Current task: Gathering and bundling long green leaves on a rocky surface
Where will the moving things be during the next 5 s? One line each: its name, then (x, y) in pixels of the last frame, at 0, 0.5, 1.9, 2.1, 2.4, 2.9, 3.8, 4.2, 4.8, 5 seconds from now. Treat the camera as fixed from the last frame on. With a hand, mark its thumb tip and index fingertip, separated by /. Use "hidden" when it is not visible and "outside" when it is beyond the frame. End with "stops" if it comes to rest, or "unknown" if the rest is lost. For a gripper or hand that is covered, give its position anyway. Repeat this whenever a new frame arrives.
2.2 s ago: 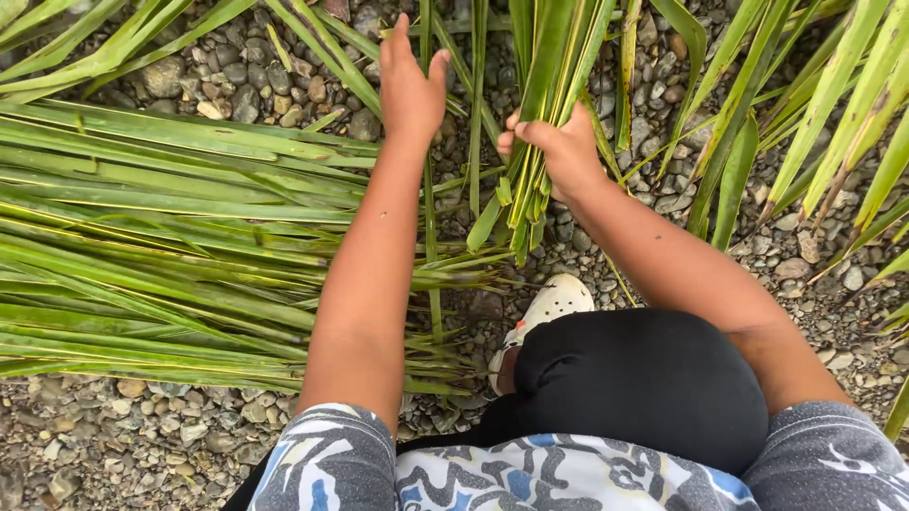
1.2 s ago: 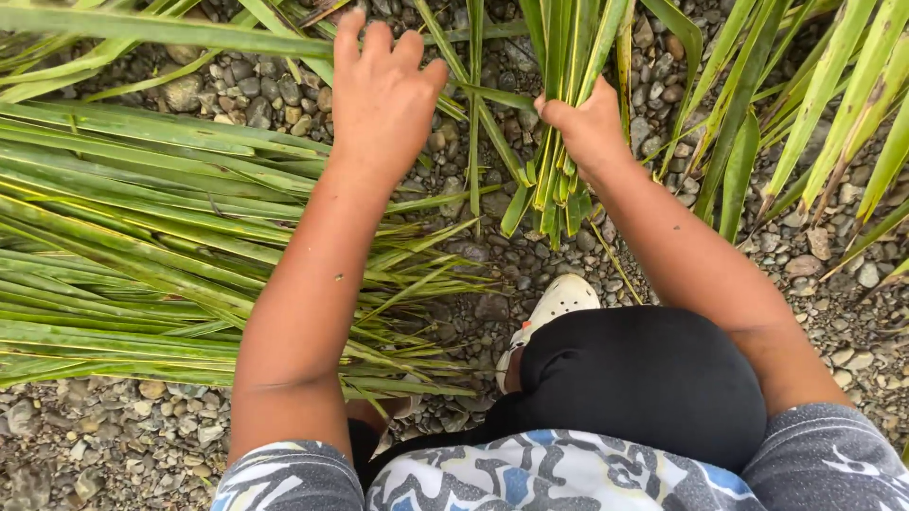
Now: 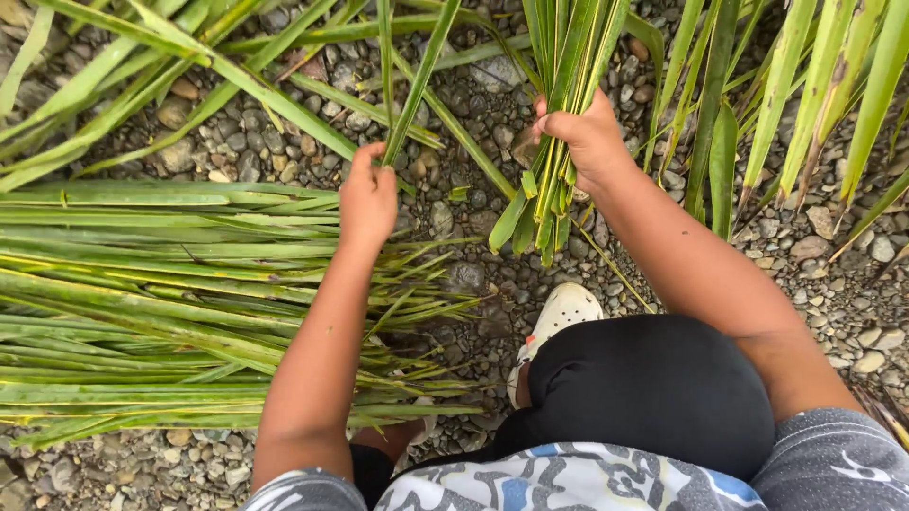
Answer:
thick bundle of long green leaves: (568, 92) (591, 76) (485, 110) (484, 98) (457, 97) (358, 136) outside (148, 343) (144, 305) (150, 286)
narrow green leaf: (423, 74) (367, 62) hidden hidden hidden hidden hidden hidden hidden hidden
left hand: (383, 168)/(383, 146) (252, 194)/(273, 145) unknown
right hand: (536, 129)/(594, 86) (555, 114)/(582, 68) (515, 222)/(507, 178) (501, 208)/(532, 149) (468, 212)/(501, 136) (432, 261)/(451, 160) (227, 351)/(146, 392) (244, 368)/(159, 256) (294, 345)/(282, 312) (294, 323)/(289, 287)

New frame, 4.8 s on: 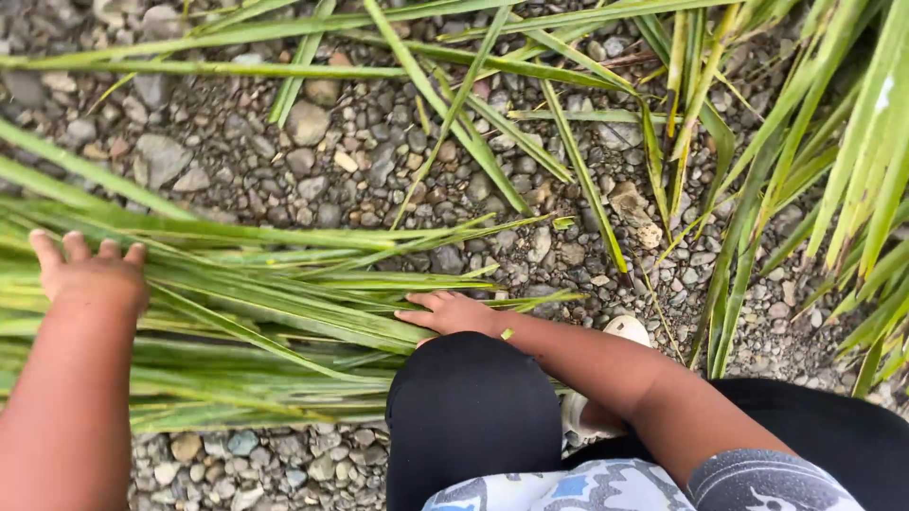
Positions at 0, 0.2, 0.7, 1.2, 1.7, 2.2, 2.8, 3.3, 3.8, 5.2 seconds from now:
thick bundle of long green leaves: (241, 284) (264, 264) hidden hidden hidden hidden hidden hidden hidden hidden
small bunch of long green leaves: hidden hidden (549, 69) (582, 77) (696, 124) (658, 151) (667, 163) (666, 163) (652, 150) (616, 168)
long green leaf with brown tip: (447, 114) (447, 114) (447, 114) (447, 114) (447, 114) (447, 114) (443, 121) (478, 159) stops
left hand: (129, 292)/(138, 246) (206, 187)/(192, 167) (505, 81)/(496, 49) (479, 121)/(507, 94) (433, 72)/(443, 39) (480, 106)/(489, 75) (497, 112)/(511, 97) (444, 122)/(449, 122) (420, 88)/(421, 40) (476, 47)/(467, 42)
right hand: (417, 347)/(395, 311) (423, 323)/(411, 287) (503, 225)/(499, 213) (627, 156)/(667, 117) (677, 172)/(650, 194) (625, 192)/(631, 189) (635, 178)/(635, 167) (627, 188)/(638, 168) (604, 192)/(611, 178) (588, 197)/(589, 195)

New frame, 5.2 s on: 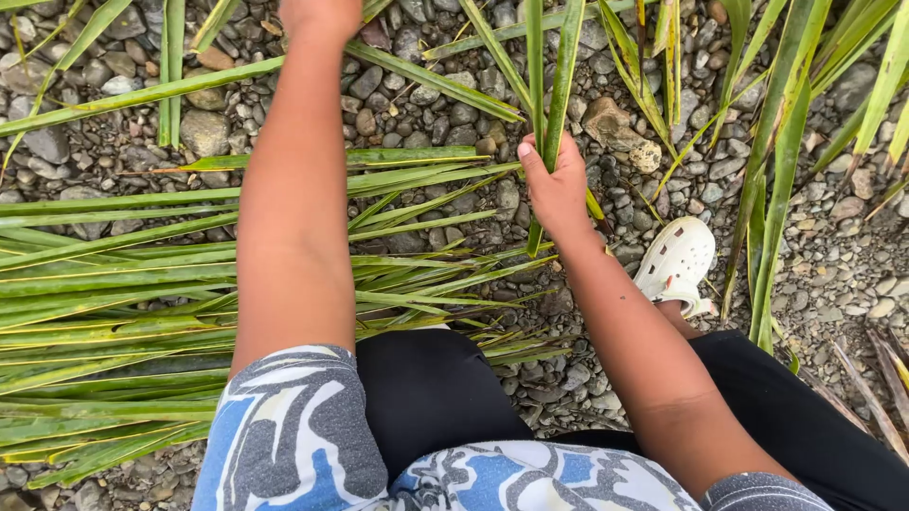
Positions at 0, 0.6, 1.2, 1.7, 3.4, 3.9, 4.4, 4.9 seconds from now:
small bunch of long green leaves: (554, 99) (538, 94) (538, 91) (550, 88) (522, 97) (517, 102) (512, 107) (520, 109)
slender green leaf: hidden (445, 109) (513, 69) hidden hidden hidden hidden hidden
slender green leaf: hidden hidden hidden hidden outside (479, 81) hidden hidden
left hand: outside (446, 103)/(447, 106) (412, 46)/outside (343, 2)/outside unknown
right hand: (527, 145)/(528, 141) (512, 132)/(508, 131) (498, 150)/(506, 148) (510, 139)/(514, 140) (487, 154)/(488, 150) (483, 143)/(486, 145) (474, 154)/(487, 150) (482, 160)/(494, 154)

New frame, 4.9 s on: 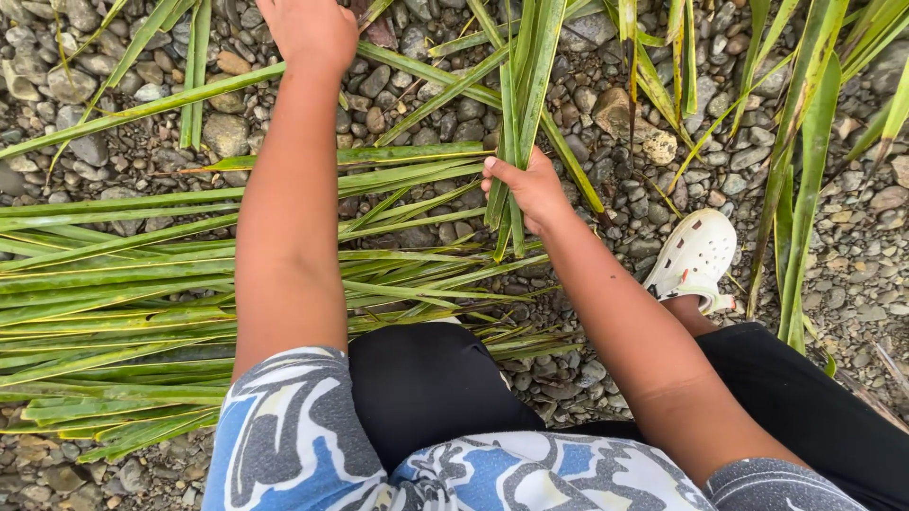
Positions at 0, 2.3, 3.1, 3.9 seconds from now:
small bunch of long green leaves: (525, 106) (512, 82) (499, 66) (590, 31)
right hand: (487, 159)/(500, 153) (470, 155)/(479, 150) (463, 119)/(466, 112) (554, 53)/(597, 29)

